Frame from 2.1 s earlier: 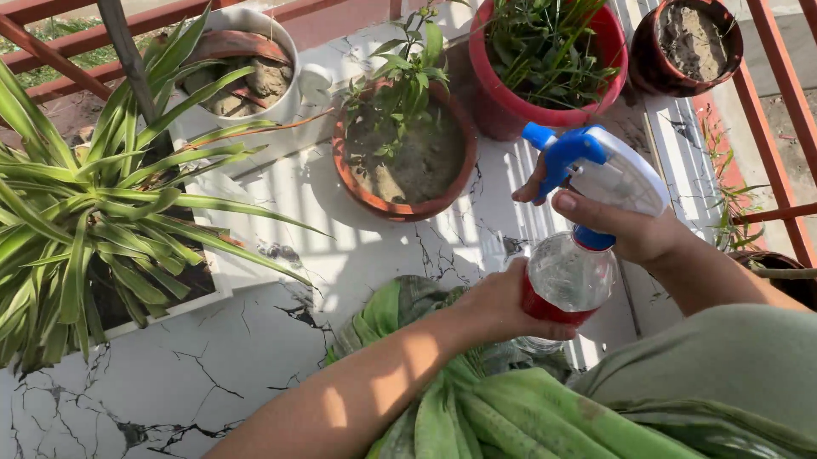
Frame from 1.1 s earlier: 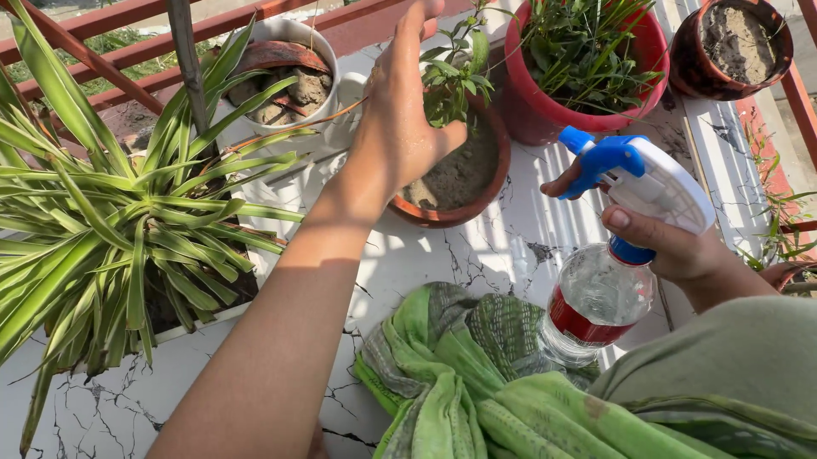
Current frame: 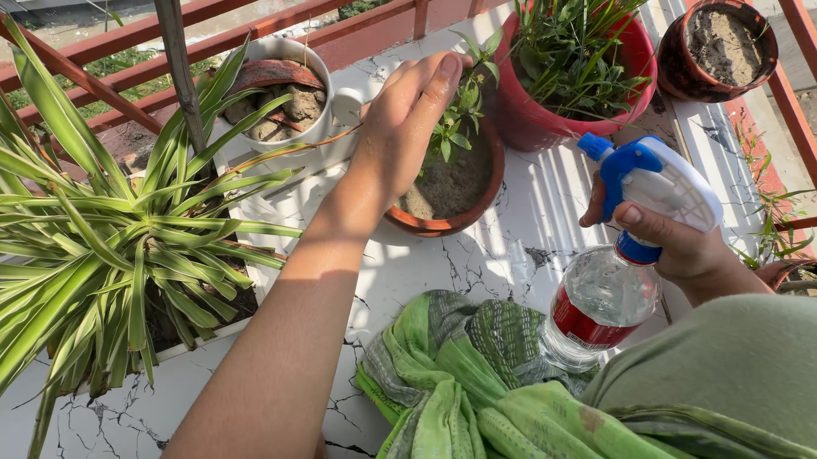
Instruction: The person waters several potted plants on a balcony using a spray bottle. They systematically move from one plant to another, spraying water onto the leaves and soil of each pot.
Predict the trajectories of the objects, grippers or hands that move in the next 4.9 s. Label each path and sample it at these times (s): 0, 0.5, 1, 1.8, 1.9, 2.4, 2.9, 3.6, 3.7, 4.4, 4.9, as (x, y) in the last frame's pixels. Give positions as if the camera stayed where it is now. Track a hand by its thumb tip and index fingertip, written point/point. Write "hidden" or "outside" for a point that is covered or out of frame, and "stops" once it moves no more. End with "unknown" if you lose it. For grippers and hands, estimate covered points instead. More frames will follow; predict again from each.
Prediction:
clear spray bottle with red label and blue-white trigger: (620, 268) (632, 272) (635, 275) (607, 281) (605, 278) (601, 277) (604, 280) (594, 286) (594, 286) (596, 295) (589, 281)
left hand: (444, 64)/(461, 66) (436, 72)/(460, 98) (425, 67)/(449, 91) (351, 89)/(393, 75) (346, 96)/(395, 85) (356, 100)/(390, 78) (422, 146)/(367, 139) (449, 178)/(431, 170) (443, 177)/(427, 169) (405, 156)/(372, 151) (381, 140)/(369, 132)
right hand: (617, 213)/(599, 172) (628, 224)/(603, 188) (633, 214)/(610, 184) (579, 230)/(564, 207) (573, 229)/(561, 210) (570, 217)/(566, 204) (566, 222)/(566, 217) (548, 237)/(546, 226) (545, 233)/(549, 228) (549, 248)/(539, 224) (535, 226)/(542, 216)

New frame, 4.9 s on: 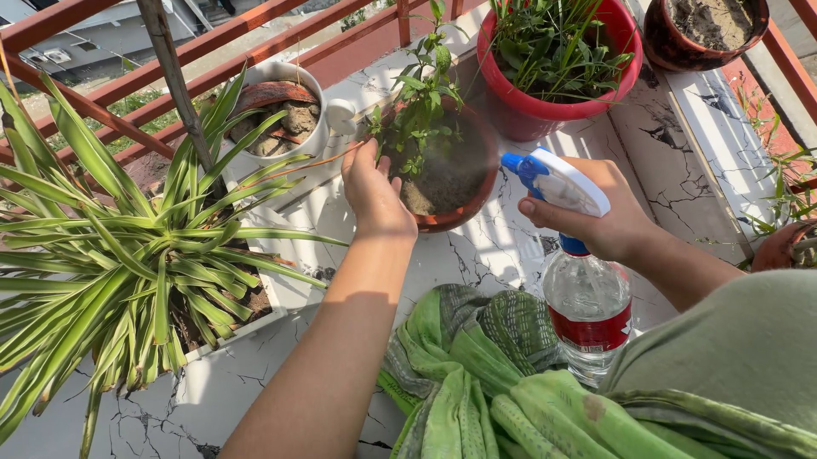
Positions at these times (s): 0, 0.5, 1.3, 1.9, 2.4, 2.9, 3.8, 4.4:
clear spray bottle with red label and blue-white trigger: (582, 265) (579, 267) (575, 228) (558, 201) (552, 209) (552, 213) (536, 214) (559, 219)
left hand: (369, 144)/(359, 137) (413, 178)/(380, 159) (606, 128)/(566, 102) (582, 83)/(559, 90) (574, 98)/(557, 103) (595, 96)/(570, 110) (546, 105)/(534, 125) (601, 114)/(580, 121)
right hand: (524, 215)/(531, 204) (524, 207)/(539, 207) (610, 172)/(598, 92) (652, 70)/(625, 53) (684, 20)/(645, 18) outside outside outside

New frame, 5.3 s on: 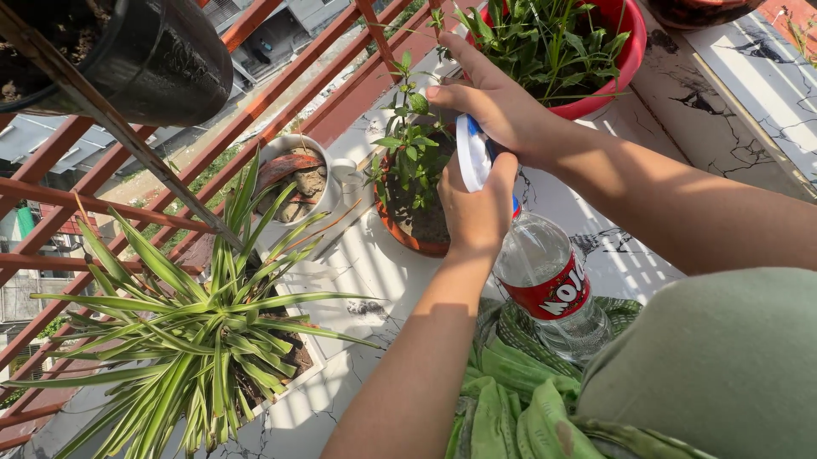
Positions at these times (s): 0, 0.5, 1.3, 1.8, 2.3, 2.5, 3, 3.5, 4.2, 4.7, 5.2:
clear spray bottle with red label and blue-white trigger: (526, 247) (529, 247) (524, 247) (530, 248) (512, 237) (514, 239) (525, 245) (521, 233) (622, 223) (621, 237) (641, 228)
left hand: (505, 156)/(505, 158) (508, 161)/(506, 155) (503, 160)/(503, 157) (511, 153)/(509, 162) (499, 128)/(491, 134) (518, 132)/(501, 134) (537, 136)/(519, 134) (522, 121)/(509, 124) (636, 266)/(542, 142) (649, 304)/(599, 243) (657, 301)/(615, 238)
right hand: (436, 98)/(445, 42) (518, 72)/(496, 63) (584, 28)/(576, 28) (583, 99)/(565, 89) outside/(553, 7) outside outside/(545, 13) outside/(573, 10) (598, 152)/(600, 107) (582, 145)/(602, 108) (616, 120)/(622, 112)

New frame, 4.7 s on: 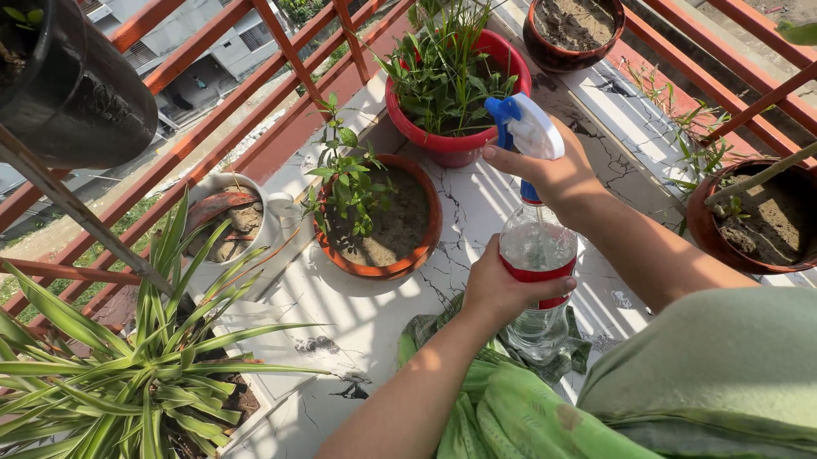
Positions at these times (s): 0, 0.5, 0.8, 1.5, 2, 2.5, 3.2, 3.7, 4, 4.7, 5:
clear spray bottle with red label and blue-white trigger: (536, 229) (550, 220) (561, 216) (563, 202) (561, 219) (556, 219) (546, 220) (559, 217) (565, 213) (544, 218) (539, 222)
left hand: (569, 285)/(522, 241) (575, 282)/(534, 235) (587, 277)/(540, 231) (598, 238)/(533, 189) (599, 253)/(537, 200) (586, 248)/(538, 202) (583, 247)/(532, 206) (591, 250)/(537, 205) (598, 247)/(547, 203) (567, 247)/(534, 201) (563, 250)/(532, 206)
right hand: (490, 152)/(501, 121) (513, 129)/(517, 124) (529, 124)/(532, 115) (521, 106)/(531, 107) (515, 129)/(531, 136) (507, 126)/(518, 129) (487, 137)/(498, 149) (515, 120)/(516, 135) (525, 114)/(523, 135) (485, 121)/(488, 134) (480, 131)/(493, 152)

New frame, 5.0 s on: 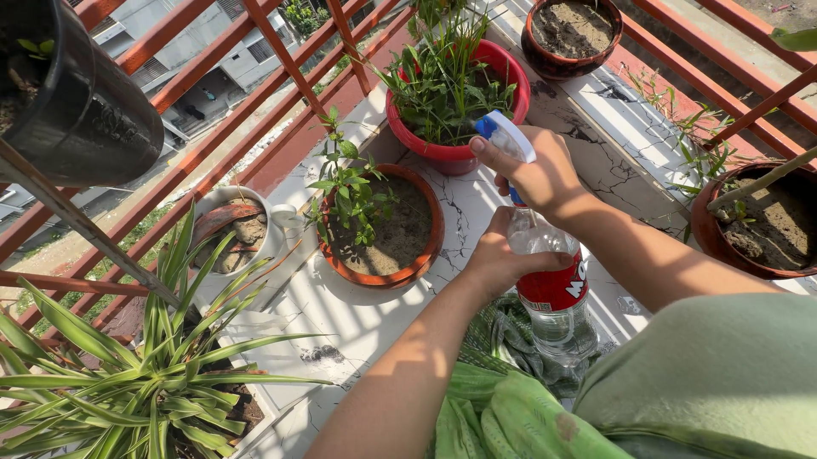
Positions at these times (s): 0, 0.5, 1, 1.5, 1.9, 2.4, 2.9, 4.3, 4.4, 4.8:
clear spray bottle with red label and blue-white trigger: (537, 232) (555, 225) (597, 155) (598, 157) (599, 157) (594, 161) (536, 200) outside outside outside
left hand: (562, 260)/(530, 215) (580, 247)/(536, 193) (629, 168)/(593, 121) (630, 171)/(587, 132) (630, 170)/(592, 134) (627, 179)/(596, 130) (580, 191)/(490, 124) outside outside outside
right hand: (475, 144)/(490, 163) (504, 127)/(517, 139) (597, 43)/(610, 55) (600, 46)/(602, 64) (603, 40)/(604, 69) (591, 51)/(597, 67) (487, 164)/(491, 86) outside outside outside

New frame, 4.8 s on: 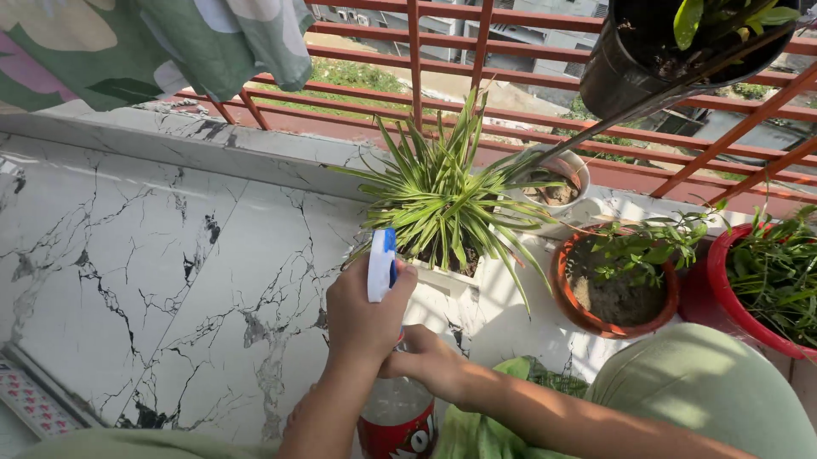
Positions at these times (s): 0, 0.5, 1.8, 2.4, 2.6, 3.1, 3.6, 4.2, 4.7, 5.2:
clear spray bottle with red label and blue-white trigger: (392, 363) (396, 358) (385, 347) (380, 351) (378, 354) (386, 355) (396, 352) (399, 337) (388, 318) (359, 329)
left hand: (407, 269)/(398, 274) (426, 288)/(415, 283) (406, 264)/(396, 275) (394, 269)/(385, 280) (392, 270)/(380, 289) (409, 279)/(398, 284) (421, 279)/(410, 287) (423, 267)/(414, 269) (394, 257)/(388, 258) (366, 269)/(360, 274)
right hand: (383, 371)/(372, 360) (383, 383)/(377, 339) (399, 441)/(370, 375) (402, 442)/(375, 398) (402, 444)/(376, 402) (405, 443)/(375, 394) (408, 439)/(381, 394) (410, 422)/(384, 360) (390, 387)/(377, 316) (405, 241)/(403, 148)

